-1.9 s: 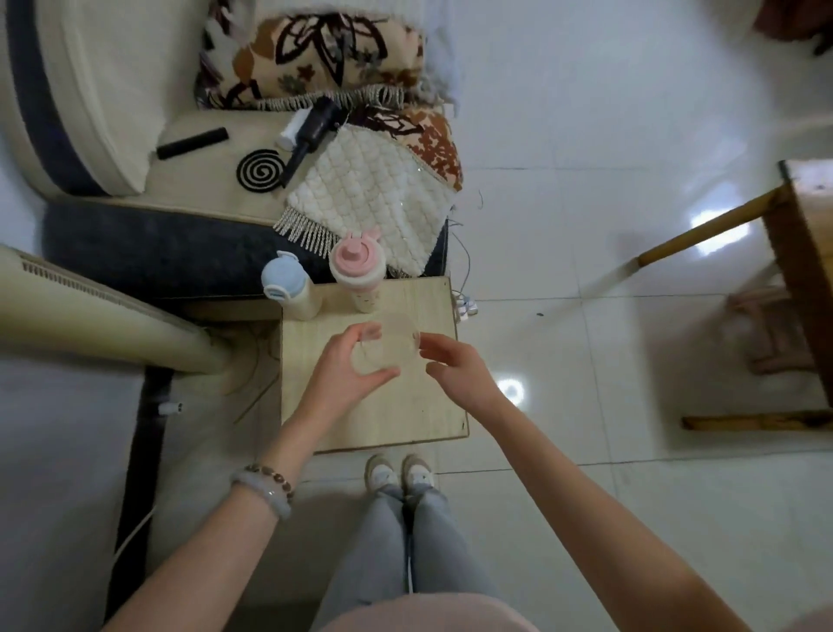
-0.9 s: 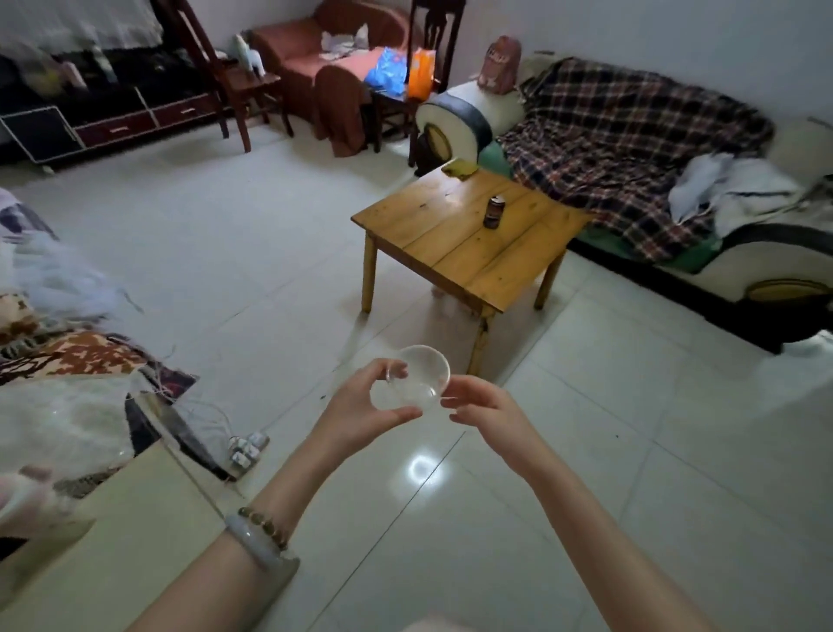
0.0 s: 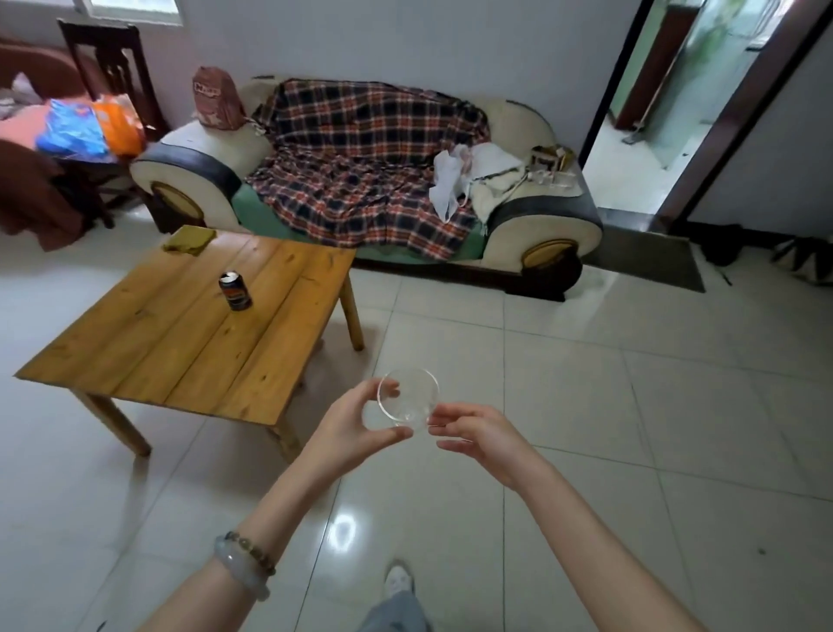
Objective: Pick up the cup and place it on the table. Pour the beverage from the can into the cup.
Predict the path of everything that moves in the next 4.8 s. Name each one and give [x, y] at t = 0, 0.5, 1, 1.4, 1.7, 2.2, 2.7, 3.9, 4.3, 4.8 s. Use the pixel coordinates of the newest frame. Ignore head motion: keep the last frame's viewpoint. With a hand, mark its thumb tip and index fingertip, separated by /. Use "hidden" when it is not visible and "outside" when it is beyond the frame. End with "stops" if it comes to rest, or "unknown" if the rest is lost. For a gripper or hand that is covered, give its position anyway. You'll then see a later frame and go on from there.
clear plastic cup: [407, 399] [415, 263] [400, 184] [349, 168] [300, 156] [256, 181] [260, 246] [261, 256] stops
left hand: [413, 430]/[399, 385] [421, 283]/[410, 258] [409, 199]/[391, 183] [361, 181]/[341, 169] [311, 169]/[290, 157] [270, 190]/[247, 187] [272, 253]/[254, 251] [274, 268]/[250, 269] [272, 257]/[248, 260] [248, 286]/[224, 286]
right hand: [449, 433]/[429, 414] [442, 290]/[432, 277] [423, 204]/[411, 196] [369, 186]/[356, 183] [317, 170]/[306, 172] [271, 187]/[259, 189] [274, 244]/[264, 251] [278, 249]/[265, 254] [278, 233]/[266, 233] [257, 273]/[237, 274]

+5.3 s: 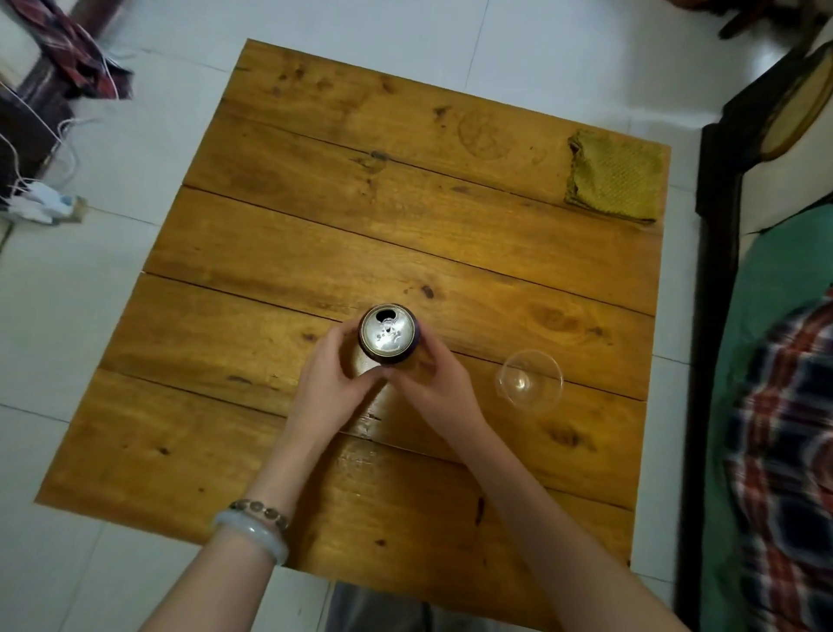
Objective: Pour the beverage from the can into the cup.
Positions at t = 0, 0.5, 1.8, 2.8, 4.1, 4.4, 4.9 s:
blue soda can: [388, 337] [395, 339] [643, 407] [609, 407] [624, 412] [625, 410] [631, 414]
left hand: [390, 370]/[363, 322] [391, 376]/[372, 316] [607, 452]/[616, 406] [549, 437]/[594, 421] [561, 442]/[610, 423] [564, 440]/[611, 422] [575, 441]/[618, 424]
right hand: [382, 371]/[401, 318] [373, 373]/[401, 315] [610, 446]/[629, 374] [584, 445]/[589, 381] [597, 449]/[607, 378] [600, 449]/[609, 380] [605, 452]/[612, 385]

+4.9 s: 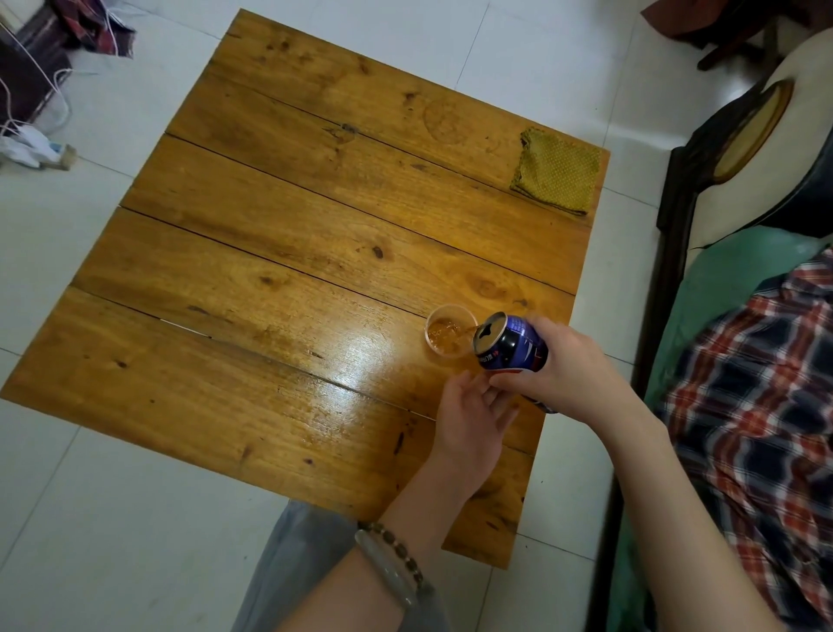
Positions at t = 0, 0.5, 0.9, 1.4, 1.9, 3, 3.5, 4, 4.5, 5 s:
left hand: [474, 375]/[511, 365] [487, 384]/[516, 373] [497, 385]/[526, 375] [492, 380]/[518, 368] [484, 383]/[511, 369] [485, 381]/[514, 368] [478, 381]/[508, 367] [488, 385]/[518, 366] [494, 384]/[524, 363] [499, 381]/[528, 360]

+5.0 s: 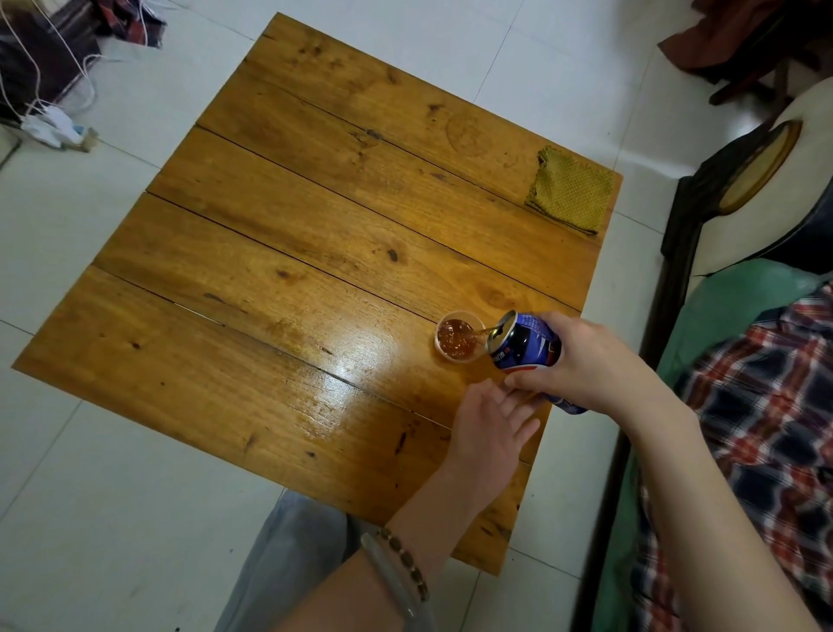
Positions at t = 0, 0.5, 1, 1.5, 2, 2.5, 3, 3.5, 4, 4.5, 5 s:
blue soda can: [528, 349] [543, 343] [551, 337] [529, 345] [510, 354] [486, 334] [373, 296] [365, 304] [366, 308] [365, 306] [354, 308]
left hand: [507, 387]/[535, 369] [514, 380]/[550, 367] [515, 378]/[558, 368] [500, 379]/[539, 372] [480, 376]/[516, 370] [445, 352]/[475, 341] [323, 297]/[355, 276] [325, 308]/[349, 288] [328, 317]/[349, 293] [383, 339]/[353, 284] [376, 333]/[340, 283]
right hand: [500, 376]/[524, 331] [514, 370]/[542, 331] [520, 367]/[552, 329] [500, 372]/[528, 333] [481, 378]/[510, 343] [450, 355]/[481, 308] [342, 322]/[381, 271] [339, 325]/[372, 282] [338, 332]/[379, 286] [401, 374]/[401, 344] [414, 353]/[398, 351]

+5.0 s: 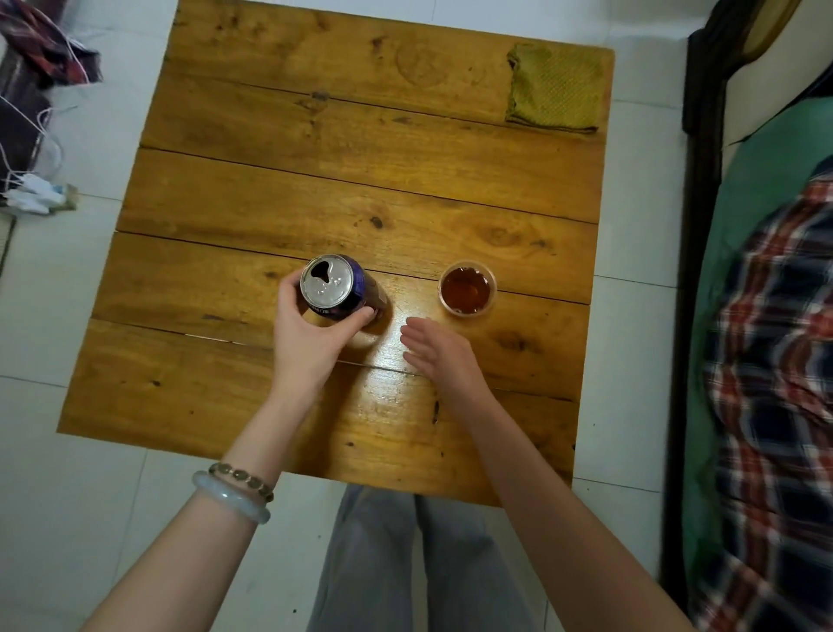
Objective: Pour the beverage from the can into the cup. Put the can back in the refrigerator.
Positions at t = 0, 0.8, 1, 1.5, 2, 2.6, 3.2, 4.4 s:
blue soda can: [341, 291] [55, 396] outside hidden hidden hidden hidden hidden
left hand: [372, 310]/[319, 269] [158, 446]/outside outside unknown
right hand: [420, 320]/[406, 321] [306, 291]/[251, 367] [122, 376]/[98, 468] outside unknown

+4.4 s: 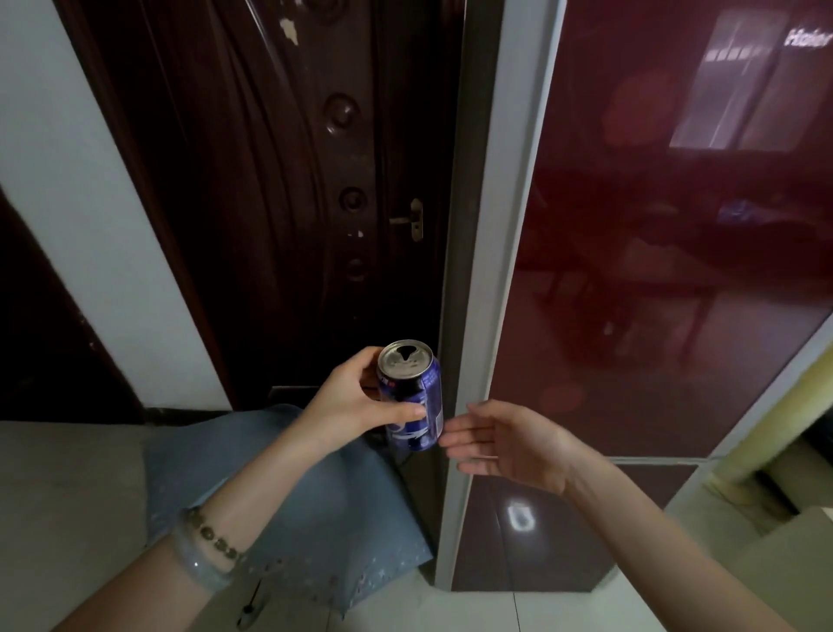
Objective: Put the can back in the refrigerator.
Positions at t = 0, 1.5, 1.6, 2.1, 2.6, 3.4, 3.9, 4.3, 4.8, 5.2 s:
blue soda can: [410, 395] [383, 319] [385, 322] [417, 358] [577, 514] outside outside outside outside outside
dark red upper refrigerator door: [657, 235] [687, 223] [686, 222] [725, 238] outside outside outside outside outside outside
left hand: [424, 415]/[410, 361] [391, 335]/[387, 294] [394, 337]/[388, 295] [427, 380]/[422, 323] [586, 541]/[581, 463] outside outside outside outside outside
right hand: [466, 410]/[441, 433] [499, 328]/[497, 316] [486, 311]/[487, 306] [518, 377]/[519, 372] [749, 586]/[738, 563] outside outside outside outside outside

